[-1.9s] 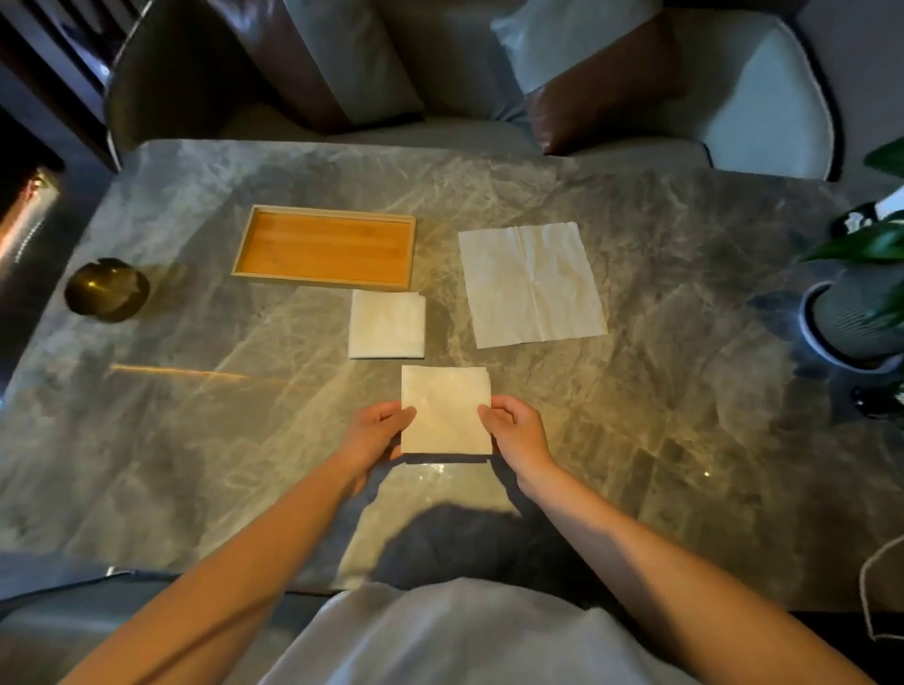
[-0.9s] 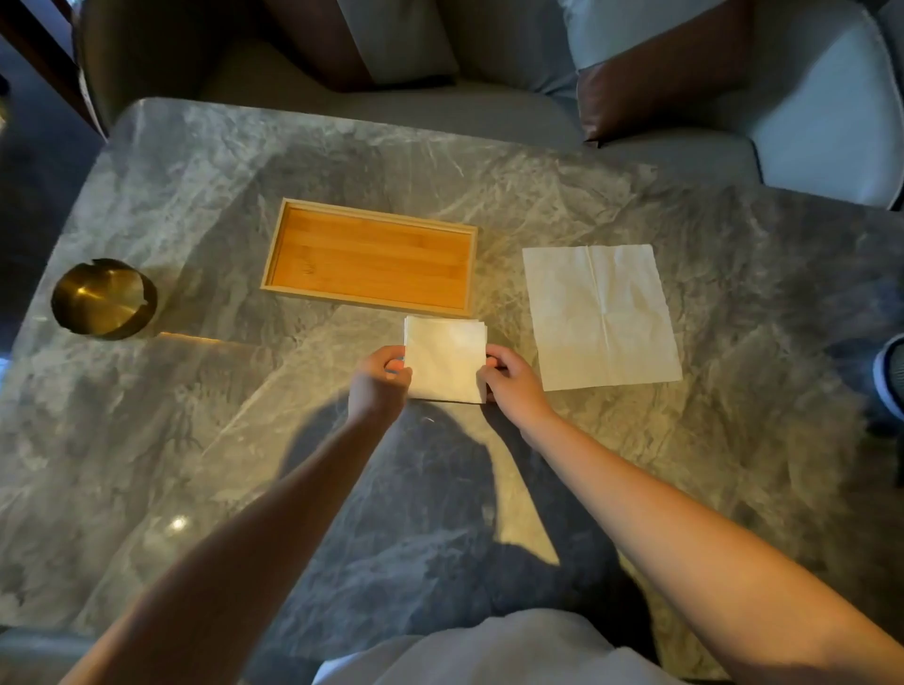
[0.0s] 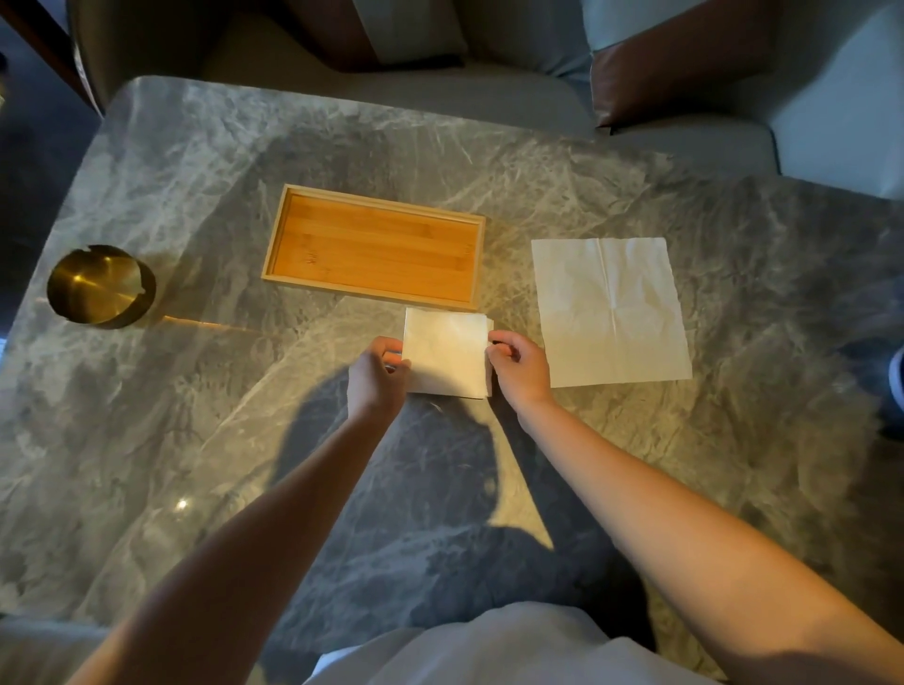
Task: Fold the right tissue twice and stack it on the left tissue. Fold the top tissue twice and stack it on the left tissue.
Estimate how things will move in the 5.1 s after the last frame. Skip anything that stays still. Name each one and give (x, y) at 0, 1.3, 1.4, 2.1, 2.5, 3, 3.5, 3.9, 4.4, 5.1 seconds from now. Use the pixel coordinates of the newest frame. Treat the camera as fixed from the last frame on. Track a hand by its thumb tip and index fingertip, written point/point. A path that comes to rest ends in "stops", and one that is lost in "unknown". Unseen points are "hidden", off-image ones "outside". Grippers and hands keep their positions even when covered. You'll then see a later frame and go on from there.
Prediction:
creased white tissue: (612, 311) (612, 311) (612, 311) (575, 376) (584, 459) (581, 467) (604, 510) (629, 500) (638, 512) (656, 524)
left hand: (398, 358)/(401, 349) (442, 406)/(425, 348) (443, 406)/(425, 347) (497, 481)/(501, 419) (487, 538)/(506, 482) (534, 555)/(539, 497) (593, 637)/(574, 548) (579, 559)/(584, 545) (579, 553)/(574, 549) (592, 547)/(585, 516)
right hand: (493, 346)/(489, 334) (464, 402)/(480, 354) (475, 389)/(489, 349) (525, 488)/(526, 447) (532, 549)/(521, 516) (646, 578)/(644, 528) (698, 557)/(693, 551) (718, 569)/(731, 557) (736, 550)/(727, 541) (745, 553)/(751, 517)

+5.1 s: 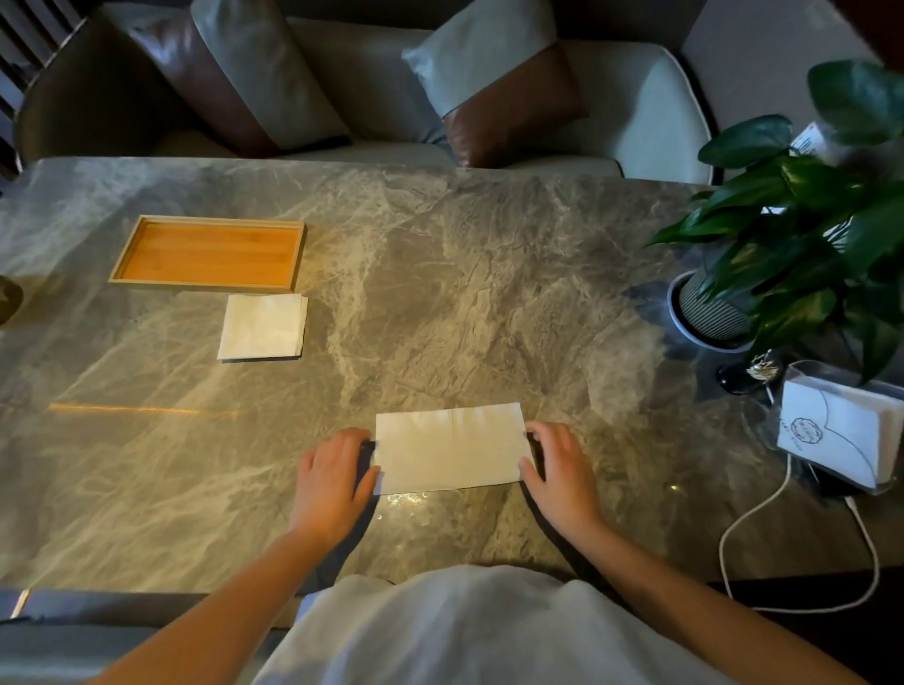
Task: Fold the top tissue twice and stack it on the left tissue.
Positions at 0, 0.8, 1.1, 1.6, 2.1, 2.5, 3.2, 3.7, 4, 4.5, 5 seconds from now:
creased white tissue: (451, 448) (441, 440) (429, 472) (430, 467) (436, 452) stops
left hand: (374, 464)/(370, 439) (407, 480)/(422, 445) (415, 495)/(438, 456) (384, 490)/(414, 459) (393, 476)/(409, 484) (395, 470)/(399, 474) (393, 488)/(394, 473) (411, 483)/(416, 441) (405, 479)/(403, 433) (421, 483)/(395, 439) (431, 469)/(432, 471)
right hand: (523, 458)/(527, 426) (483, 475)/(482, 447) (467, 529)/(445, 504) (468, 497)/(462, 494) (460, 494)/(460, 476) (470, 478)/(466, 470) (466, 478)/(470, 457) (460, 470)/(463, 420) (456, 484)/(454, 429) (467, 488)/(463, 429) (469, 489)/(463, 430)

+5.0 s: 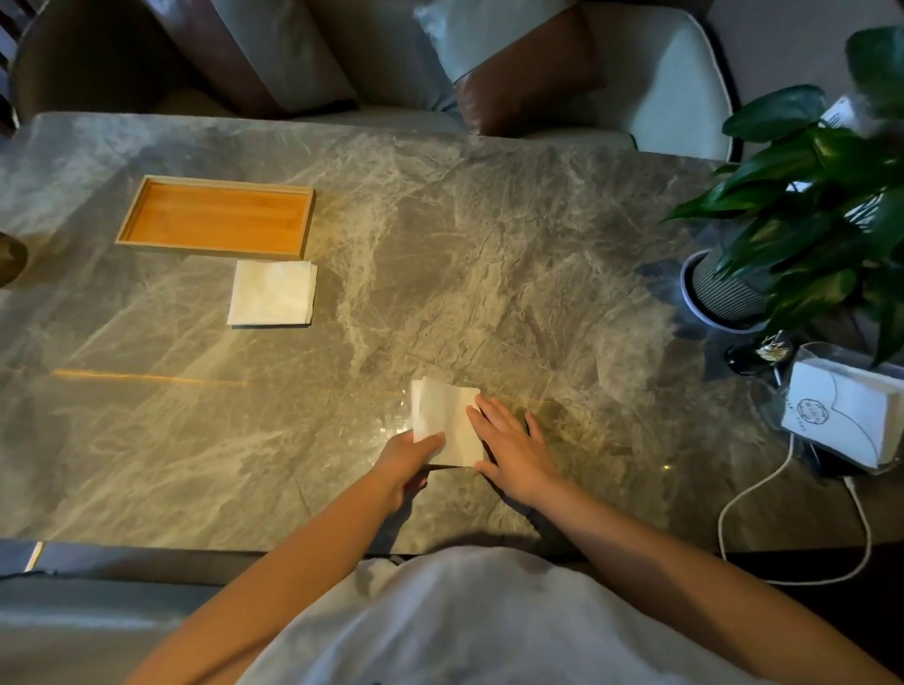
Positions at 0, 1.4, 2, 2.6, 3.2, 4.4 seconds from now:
creased white tissue: (446, 422) (257, 291) (265, 286) (274, 295) (279, 292) (249, 213)
stack of folded white tissues: hidden hidden hidden hidden (279, 298) (250, 219)
left hand: (439, 438)/(440, 441) (219, 308)/(233, 292) (244, 306)/(239, 285) (254, 314)/(244, 275) (260, 300)/(255, 302) (210, 219)/(225, 227)
right hand: (476, 459)/(471, 402) (305, 301)/(301, 282) (304, 294)/(301, 266) (304, 312)/(307, 274) (303, 308)/(306, 270) (300, 233)/(291, 216)

